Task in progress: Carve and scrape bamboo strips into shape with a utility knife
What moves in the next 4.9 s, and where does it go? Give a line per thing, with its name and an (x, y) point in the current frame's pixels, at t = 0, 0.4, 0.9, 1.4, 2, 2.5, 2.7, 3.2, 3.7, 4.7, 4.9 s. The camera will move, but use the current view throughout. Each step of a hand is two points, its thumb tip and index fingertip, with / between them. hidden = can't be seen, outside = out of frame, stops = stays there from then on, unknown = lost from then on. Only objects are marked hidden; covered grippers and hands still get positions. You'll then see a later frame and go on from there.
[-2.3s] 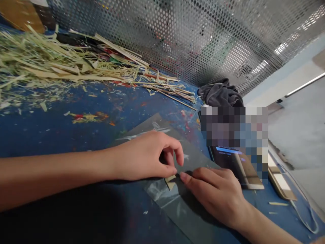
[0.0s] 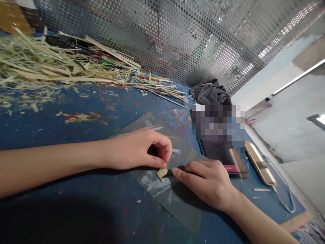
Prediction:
small pale bamboo piece: (162, 174) (159, 169) (159, 176) (156, 179) (155, 182) (155, 182) (154, 181) (154, 182) (155, 182) (164, 166) (163, 165)
pink and black utility knife: (178, 172) (182, 177) (178, 182) (173, 174) (172, 178) (170, 183) (171, 179) (172, 179) (173, 177) (209, 157) (209, 156)
left hand: (166, 166)/(164, 166) (161, 164)/(164, 169) (159, 174)/(161, 179) (159, 174)/(156, 178) (157, 176)/(155, 181) (157, 177)/(157, 183) (157, 177)/(156, 183) (157, 178)/(156, 184) (157, 177)/(155, 182) (162, 164)/(166, 164) (162, 160)/(160, 162)
right hand: (180, 179)/(172, 174) (180, 185)/(173, 180) (177, 191)/(169, 185) (174, 186)/(164, 178) (175, 184)/(167, 184) (175, 189)/(166, 187) (174, 187)/(166, 185) (173, 188)/(166, 187) (174, 188)/(166, 185) (208, 161)/(206, 153) (208, 159)/(206, 151)

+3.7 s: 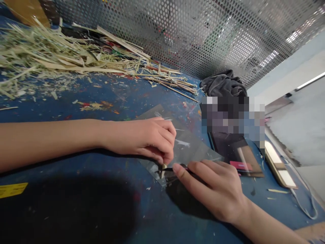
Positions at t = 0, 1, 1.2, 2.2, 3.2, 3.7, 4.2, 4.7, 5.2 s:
small pale bamboo piece: (164, 170) (172, 156) (172, 155) (174, 135) hidden hidden (183, 164) (173, 166) (173, 165)
pink and black utility knife: (182, 167) (222, 149) (222, 148) (223, 144) (223, 145) (222, 146) (219, 151) (188, 164) (184, 161)
left hand: (166, 166)/(164, 171) (171, 154)/(175, 155) (171, 150)/(169, 152) (172, 128)/(176, 134) (176, 133)/(182, 135) (184, 146)/(190, 151) (185, 160)/(186, 163) (176, 163)/(174, 162) (175, 162)/(172, 166)
right hand: (183, 177)/(174, 174) (220, 154)/(221, 144) (220, 151)/(220, 142) (222, 149)/(221, 141) (221, 150)/(219, 141) (221, 150)/(218, 142) (217, 153)/(212, 145) (193, 167)/(185, 164) (190, 165)/(183, 164)

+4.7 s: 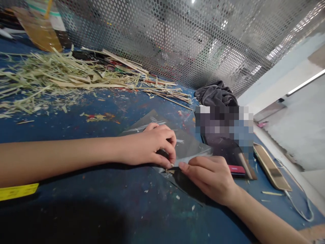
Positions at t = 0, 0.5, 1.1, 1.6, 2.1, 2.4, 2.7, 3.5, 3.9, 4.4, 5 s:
pink and black utility knife: (183, 168) (179, 165) (179, 174) (179, 170) (176, 167) (177, 172) (177, 170) (189, 164) (179, 165) (180, 171) (180, 166)
left hand: (172, 168)/(171, 167) (171, 166)/(169, 170) (174, 166)/(170, 169) (173, 166)/(170, 172) (171, 166)/(169, 171) (170, 167)/(170, 171) (171, 167)/(170, 171) (172, 160)/(173, 165) (171, 165)/(168, 167) (167, 165)/(163, 167) (167, 165)/(163, 166)
right hand: (188, 171)/(180, 168) (185, 169)/(179, 168) (185, 178)/(179, 177) (186, 174)/(179, 172) (186, 170)/(176, 167) (187, 173)/(181, 172) (186, 174)/(178, 172) (191, 167)/(184, 159) (190, 168)/(178, 163) (190, 174)/(179, 169) (192, 172)/(180, 165)

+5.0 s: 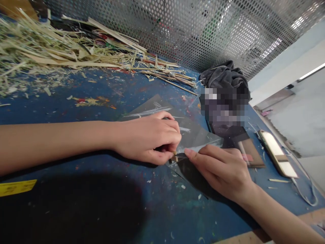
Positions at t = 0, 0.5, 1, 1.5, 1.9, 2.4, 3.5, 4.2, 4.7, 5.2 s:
small pale bamboo piece: (175, 158) (174, 158) (175, 159) (174, 155) (181, 147) (185, 163) hidden (250, 122) (274, 118) (279, 116)
pink and black utility knife: (184, 155) (186, 154) (184, 161) (183, 156) (214, 138) (188, 139) (183, 141) (239, 114) (266, 108) (268, 105)
dark gray sandpaper sheet: (177, 140) (177, 140) (177, 140) (177, 140) (177, 140) (177, 140) (164, 137) (117, 70) (198, 174) (150, 111)
left hand: (170, 154)/(166, 155) (171, 154)/(166, 155) (170, 156)/(166, 157) (170, 153)/(165, 155) (177, 146)/(174, 150) (171, 159)/(175, 173) (158, 124)/(153, 105) unknown
right hand: (197, 161)/(185, 154) (200, 158)/(187, 151) (195, 165)/(185, 161) (197, 161)/(183, 156) (214, 144)/(212, 125) (196, 165)/(185, 141) (189, 146)/(183, 149) (253, 128)/(245, 128) (272, 120)/(265, 119) (270, 119)/(262, 119)

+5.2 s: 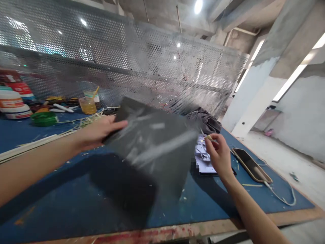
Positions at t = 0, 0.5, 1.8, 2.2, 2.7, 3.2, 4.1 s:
small pale bamboo piece: (209, 138) (203, 133) (208, 135) (168, 185) (174, 193) (165, 181) (175, 191)
pink and black utility knife: (204, 134) (178, 160) stops
dark gray sandpaper sheet: (151, 146) (156, 189) (156, 180) stops
left hand: (131, 125)/(132, 132) (154, 158)/(159, 151) (154, 191)/(166, 162) (153, 200)/(165, 163) (157, 207)/(166, 163) (157, 208)/(166, 161) (158, 205)/(166, 160)
right hand: (205, 140)/(205, 140) (198, 136)/(200, 139) (205, 138)/(207, 140) (170, 188)/(168, 193) (176, 194)/(173, 197) (167, 183)/(166, 186) (173, 189)/(176, 198)

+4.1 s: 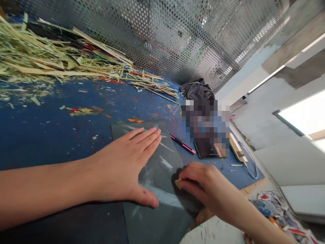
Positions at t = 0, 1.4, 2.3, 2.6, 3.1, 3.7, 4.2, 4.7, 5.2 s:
small pale bamboo piece: (178, 183) (166, 168) (170, 163) (183, 141) (197, 118) (208, 100) (208, 101) (209, 103) (210, 105)
left hand: (159, 206)/(162, 140) (159, 203)/(158, 137) (153, 202)/(156, 133) (148, 183)/(160, 132) (145, 170)/(159, 134) (146, 167)/(158, 134) (147, 167)/(159, 134) (150, 168)/(161, 136) (150, 166)/(162, 135)
right hand: (177, 180)/(180, 191) (166, 167)/(167, 176) (173, 157)/(175, 162) (203, 101)/(200, 105) (193, 104)/(192, 105) (208, 99)/(205, 102) (211, 101)/(208, 104) (216, 103)/(213, 107) (209, 106)/(207, 109)

